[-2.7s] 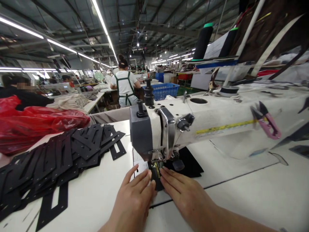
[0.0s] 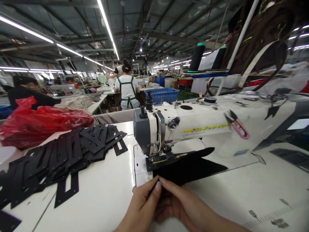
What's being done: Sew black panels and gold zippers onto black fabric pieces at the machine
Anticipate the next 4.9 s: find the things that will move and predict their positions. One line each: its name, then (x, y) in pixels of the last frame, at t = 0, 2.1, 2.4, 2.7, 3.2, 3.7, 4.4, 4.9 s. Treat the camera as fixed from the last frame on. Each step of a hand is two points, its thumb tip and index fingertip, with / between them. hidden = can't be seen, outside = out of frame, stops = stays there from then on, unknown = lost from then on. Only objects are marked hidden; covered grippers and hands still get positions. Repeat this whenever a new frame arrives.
left hand: (164, 184)/(170, 179) (205, 213)/(203, 189) (152, 176)/(155, 172) (149, 171)/(153, 170) (149, 171)/(154, 170) (150, 170)/(155, 169) (151, 166)/(154, 167) (150, 165)/(153, 166)

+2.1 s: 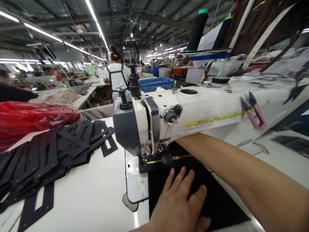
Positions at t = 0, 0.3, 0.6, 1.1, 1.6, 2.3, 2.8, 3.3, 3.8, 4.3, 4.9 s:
black fabric piece with gold zipper and panel: (178, 160) (178, 161) (177, 162) (175, 159) (174, 158) (171, 155) (170, 155) (172, 154) (173, 155) (189, 165) (198, 222)
left hand: (210, 223)/(206, 193) (144, 184)/(149, 177) (141, 175)/(147, 172) (141, 176)/(148, 173) (142, 174)/(148, 172) (144, 169)/(148, 169) (142, 167)/(146, 168) (142, 169)/(146, 169) (139, 172)/(146, 171) (142, 189)/(144, 171) (154, 228)/(154, 228)

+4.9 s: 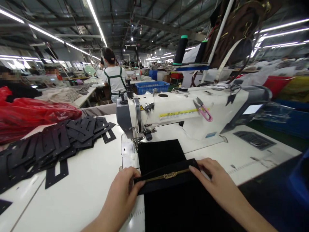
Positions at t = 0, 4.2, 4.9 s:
black slotted panel: (57, 170) (115, 176) (119, 184)
left hand: (139, 180)/(139, 180) (131, 207)/(141, 191) (162, 193)/(163, 185)
right hand: (190, 165)/(193, 165) (198, 135)/(197, 142) (205, 140)/(205, 135)

